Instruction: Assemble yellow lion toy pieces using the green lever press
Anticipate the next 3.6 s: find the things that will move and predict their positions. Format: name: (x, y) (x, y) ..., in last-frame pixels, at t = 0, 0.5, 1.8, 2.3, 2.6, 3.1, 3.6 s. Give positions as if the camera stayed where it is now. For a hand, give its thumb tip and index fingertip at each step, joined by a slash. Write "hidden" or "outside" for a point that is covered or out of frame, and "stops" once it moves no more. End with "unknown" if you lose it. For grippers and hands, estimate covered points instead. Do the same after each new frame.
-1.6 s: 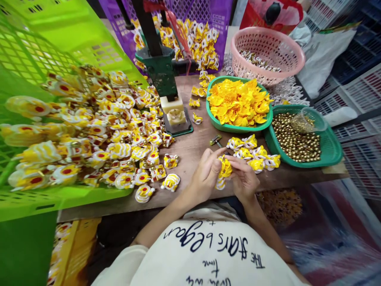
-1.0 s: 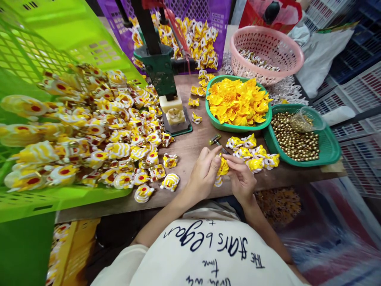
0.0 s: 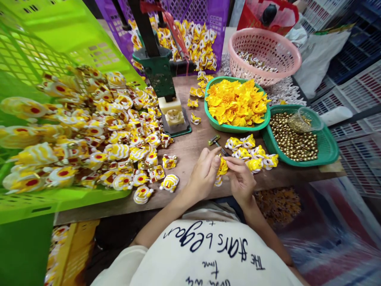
yellow and white lion toy: (221, 170) (220, 169) (217, 170) (221, 167) (223, 167) (222, 167) (217, 162)
left hand: (219, 156)/(223, 150) (218, 153)/(223, 150) (211, 153)/(227, 150) (216, 161)/(225, 147) (219, 163)/(225, 148) (220, 162)/(226, 148) (213, 153)/(218, 145)
right hand: (226, 172)/(224, 164) (226, 170)/(224, 163) (223, 174)/(222, 168) (223, 173)/(231, 158) (225, 174)/(231, 158) (224, 174)/(227, 160) (217, 166)/(216, 154)

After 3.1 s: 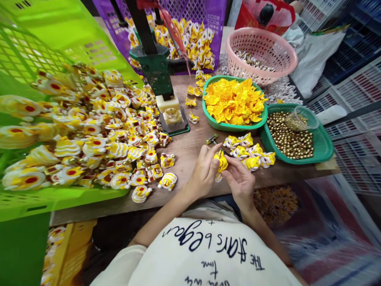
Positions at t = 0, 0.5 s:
left hand: (218, 160)/(224, 146) (211, 151)/(216, 143)
right hand: (222, 171)/(224, 158) (215, 164)/(214, 152)

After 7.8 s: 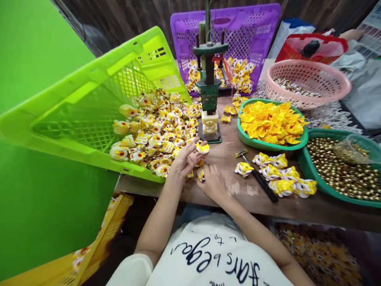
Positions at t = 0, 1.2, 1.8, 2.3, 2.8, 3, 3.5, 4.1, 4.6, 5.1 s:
yellow and white lion toy: (202, 147) (269, 201) (240, 182) (234, 180) (230, 182) (231, 184) (231, 183) (220, 168) (220, 170) (229, 174)
small yellow lion head piece: hidden hidden (226, 161) (226, 169) (227, 172) (228, 172) hidden hidden hidden hidden
small white and gold toy piece: (201, 174) (224, 158) stops
yellow plastic toy piece: hidden hidden hidden hidden hidden hidden hidden hidden (284, 126) (232, 165)
left hand: (197, 145)/(200, 139) (237, 122)/(235, 117) (225, 151)/(224, 156) (226, 170)/(230, 159) (227, 154)/(234, 162) (228, 153)/(236, 162) (235, 153)/(238, 162) (211, 156)/(220, 154) (214, 159)/(224, 157) (228, 158)/(236, 158)
right hand: (200, 179)/(203, 168) (292, 193)/(267, 187) (234, 187)/(238, 171) (225, 186)/(234, 169) (223, 190)/(229, 173) (224, 190)/(231, 174) (222, 190)/(229, 177) (253, 147)/(252, 139) (278, 121)/(277, 124) (235, 172)/(236, 171)

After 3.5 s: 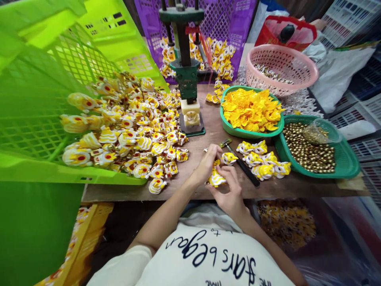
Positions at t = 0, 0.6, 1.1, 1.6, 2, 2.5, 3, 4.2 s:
yellow and white lion toy: (216, 176) (204, 162) (205, 164) (213, 167) (215, 172) (219, 173) (220, 171) (204, 156)
yellow plastic toy piece: hidden hidden (263, 115) (216, 158) (225, 163) (222, 165) (224, 164) (205, 149)
left hand: (218, 146)/(222, 155) (195, 151)/(203, 147) (198, 153)/(208, 150) (211, 152)/(220, 151) (216, 155)/(224, 152) (218, 157)/(226, 153) (220, 158)/(225, 151) (201, 146)/(206, 139)
right hand: (208, 185)/(214, 171) (236, 138)/(234, 130) (258, 111)/(257, 113) (219, 166)/(220, 164) (225, 169)/(223, 155) (226, 171)/(223, 160) (226, 172)/(223, 164) (205, 168)/(209, 150)

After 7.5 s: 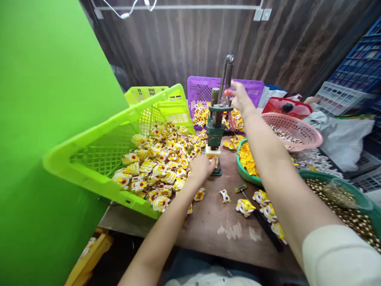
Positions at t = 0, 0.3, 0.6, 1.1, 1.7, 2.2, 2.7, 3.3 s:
yellow and white lion toy: (245, 207) (245, 207) (245, 207) (250, 206) (248, 199) hidden hidden hidden
yellow and white lion toy: (213, 160) (215, 162) (224, 178) (270, 232) (255, 221) (258, 215) hidden hidden
bunch of assembled lion toys: (270, 214) (270, 214) (270, 214) (270, 214) (270, 214) (280, 214) (274, 208) (278, 210)
left hand: (216, 158)/(209, 162) (218, 160)/(211, 164) (224, 175)/(220, 187) (249, 209)/(247, 198) (246, 206)/(248, 193) (260, 229)/(266, 202) (266, 225)/(276, 191) (273, 226)/(284, 199)

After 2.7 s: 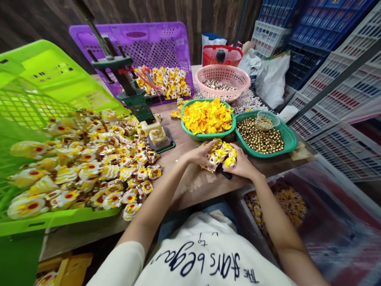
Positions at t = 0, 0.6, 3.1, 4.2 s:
left hand: (215, 170)/(219, 141) (218, 169)/(225, 145) (255, 200)/(264, 190) (162, 166)/(167, 162)
right hand: (225, 170)/(229, 144) (225, 166)/(225, 149) (265, 194)/(262, 187) (169, 121)/(168, 114)

